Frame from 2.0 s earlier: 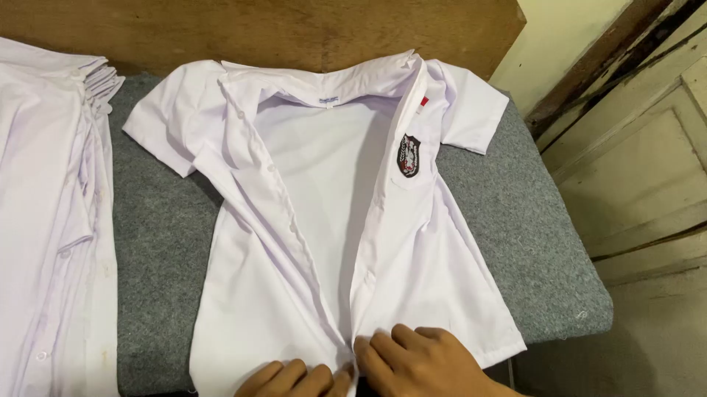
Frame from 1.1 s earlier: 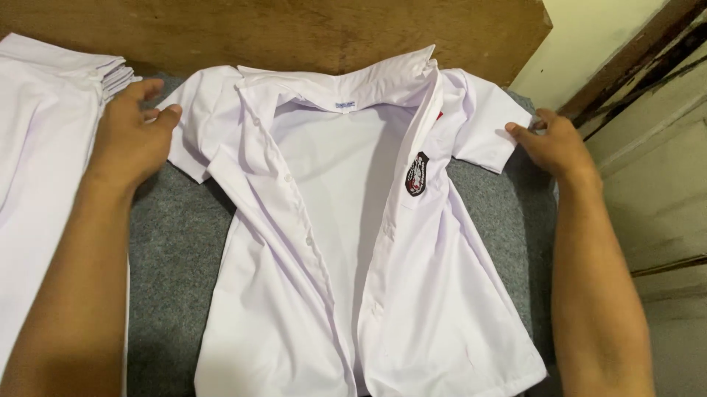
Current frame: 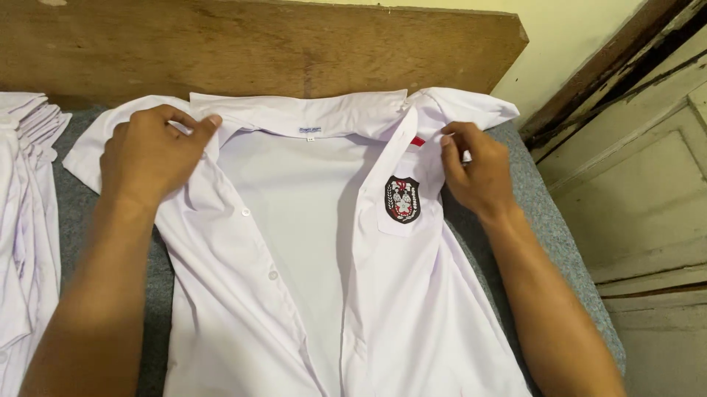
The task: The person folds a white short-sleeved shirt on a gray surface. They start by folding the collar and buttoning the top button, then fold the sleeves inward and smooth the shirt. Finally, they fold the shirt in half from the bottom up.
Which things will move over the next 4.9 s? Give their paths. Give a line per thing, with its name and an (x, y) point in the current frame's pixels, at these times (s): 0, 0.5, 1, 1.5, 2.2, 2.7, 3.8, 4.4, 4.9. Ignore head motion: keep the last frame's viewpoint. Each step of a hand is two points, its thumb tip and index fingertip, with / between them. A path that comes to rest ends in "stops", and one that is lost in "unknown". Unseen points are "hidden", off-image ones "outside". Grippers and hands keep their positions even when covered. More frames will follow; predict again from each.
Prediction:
left hand: (217, 118)/(201, 137) (223, 105)/(206, 121) (224, 119)/(196, 109) (309, 95)/(311, 69) (249, 66)/(245, 41) (227, 116)/(231, 117) (238, 75)/(260, 57) (244, 56)/(252, 44) (273, 63)/(269, 40)
right hand: (446, 140)/(444, 135) (399, 93)/(420, 127) (396, 92)/(382, 73) (352, 101)/(344, 102) (330, 119)/(324, 127) (370, 110)/(378, 101) (422, 139)/(433, 109) (498, 98)/(510, 102) (410, 92)/(422, 58)

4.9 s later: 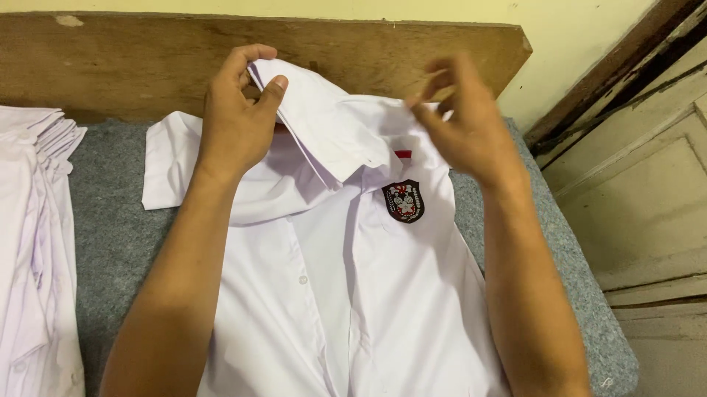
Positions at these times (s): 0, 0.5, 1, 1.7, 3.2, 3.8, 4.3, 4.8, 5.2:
left hand: (280, 80)/(277, 58) (205, 87)/(207, 50) (189, 163)/(172, 167) (170, 157)/(144, 135) (336, 169)/(334, 155) (345, 166)/(337, 162) (329, 167)/(332, 160) (338, 170)/(343, 162) (333, 169)/(338, 162)
right hand: (414, 106)/(426, 73) (373, 118)/(376, 120) (395, 108)/(395, 116) (393, 109)/(400, 123) (344, 176)/(353, 162) (337, 169)/(338, 176) (339, 170)/(342, 167) (343, 167)/(344, 164) (340, 171)/(342, 165)

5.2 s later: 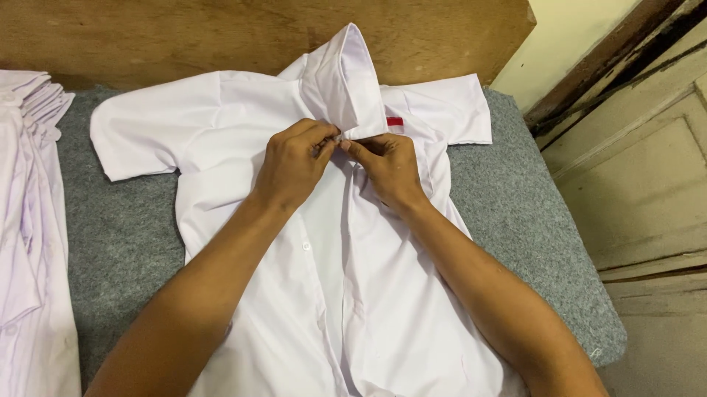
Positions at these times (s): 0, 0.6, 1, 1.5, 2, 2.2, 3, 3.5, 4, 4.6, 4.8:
left hand: (332, 141)/(337, 132) (339, 142)/(336, 124) (329, 135)/(330, 133) (332, 135)/(337, 132) (340, 128)/(342, 132) (339, 128)/(342, 132) (331, 143)/(321, 127) (335, 141)/(320, 128) (337, 144)/(326, 131) (334, 151)/(323, 120) (323, 144)/(332, 79)
right hand: (339, 142)/(341, 136) (345, 147)/(336, 133) (342, 148)/(332, 137) (339, 147)/(340, 137) (342, 149)/(350, 141) (339, 145)/(347, 142) (332, 148)/(342, 146) (337, 148)/(340, 143) (338, 150)/(341, 146) (338, 154)/(342, 140) (340, 151)/(343, 155)

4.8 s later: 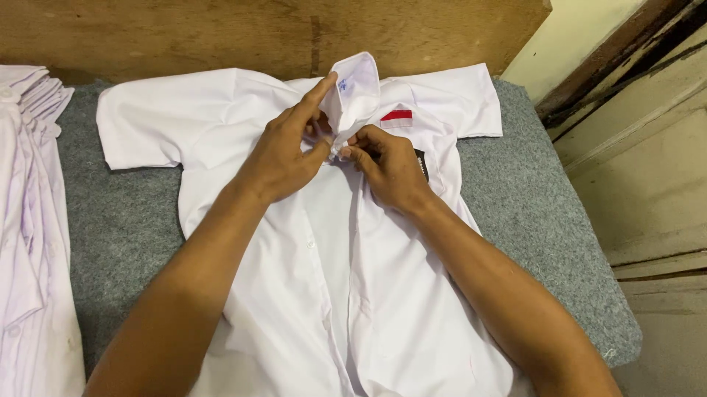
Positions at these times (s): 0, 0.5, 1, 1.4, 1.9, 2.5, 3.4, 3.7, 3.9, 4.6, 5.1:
left hand: (327, 142)/(335, 73) (328, 120)/(329, 81) (321, 125)/(335, 112) (314, 144)/(310, 136) (324, 152)/(319, 149) (338, 150)/(310, 148) (326, 149)/(332, 147) (343, 160)/(344, 145) (339, 166)/(338, 157) (333, 161)/(326, 163) (332, 103)/(309, 62)
right hand: (344, 149)/(347, 153) (346, 146)/(349, 151) (349, 149)/(351, 148) (353, 151)/(347, 141) (341, 157)/(340, 155) (352, 142)/(350, 140) (356, 133)/(360, 132) (361, 130)/(363, 128) (357, 134)/(363, 132) (393, 123)/(383, 136) (378, 130)/(363, 118)

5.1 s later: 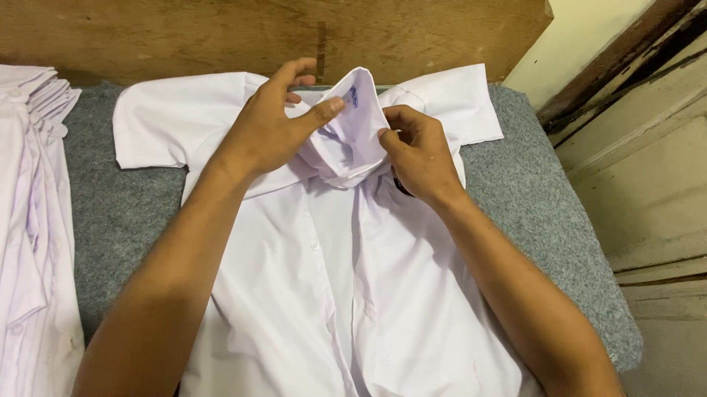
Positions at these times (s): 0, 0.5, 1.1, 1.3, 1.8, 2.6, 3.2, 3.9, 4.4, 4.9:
white short-sleeved shirt with chest badge: (339, 228) (338, 228) (338, 228) (339, 227) (339, 228) (336, 226) (335, 228) (342, 254) (341, 276) (341, 276)
left hand: (338, 104)/(315, 65) (306, 136)/(349, 105) (321, 123)/(322, 136) (319, 129)/(310, 151) (316, 129)/(321, 143) (304, 126)/(303, 142) (301, 267)/(296, 187) (253, 317)/(252, 290) (252, 312)/(249, 292) (243, 305)/(247, 298)
right hand: (383, 132)/(367, 121) (358, 137)/(347, 115) (370, 138)/(376, 161) (370, 139)/(378, 159) (384, 120)/(382, 135) (385, 125)/(380, 148) (381, 130)/(377, 142) (385, 183)/(384, 139) (408, 392)/(405, 320) outside/(404, 383)

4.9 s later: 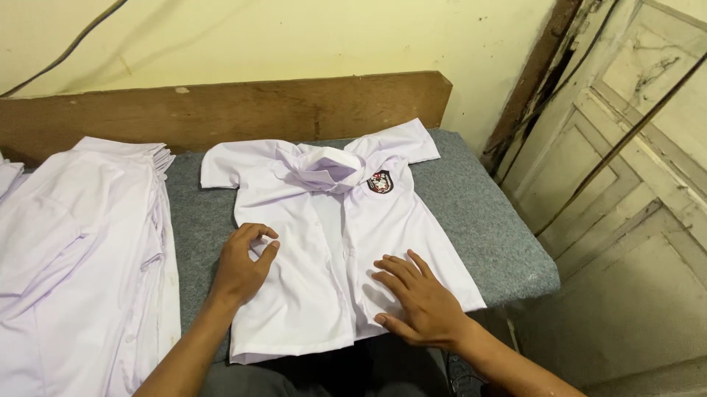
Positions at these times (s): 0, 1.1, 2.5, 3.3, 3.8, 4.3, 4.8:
left hand: (274, 244)/(276, 242) (272, 251)/(277, 243) (261, 248)/(269, 239) (272, 265)/(281, 258) (277, 264)/(281, 249) (304, 155)/(295, 156) (309, 178)/(310, 164)
right hand: (374, 321)/(372, 277) (412, 270)/(402, 250) (427, 247)/(412, 257) (420, 256)/(414, 259) (413, 260)/(410, 263) (342, 150)/(351, 147) (345, 147)/(345, 151)

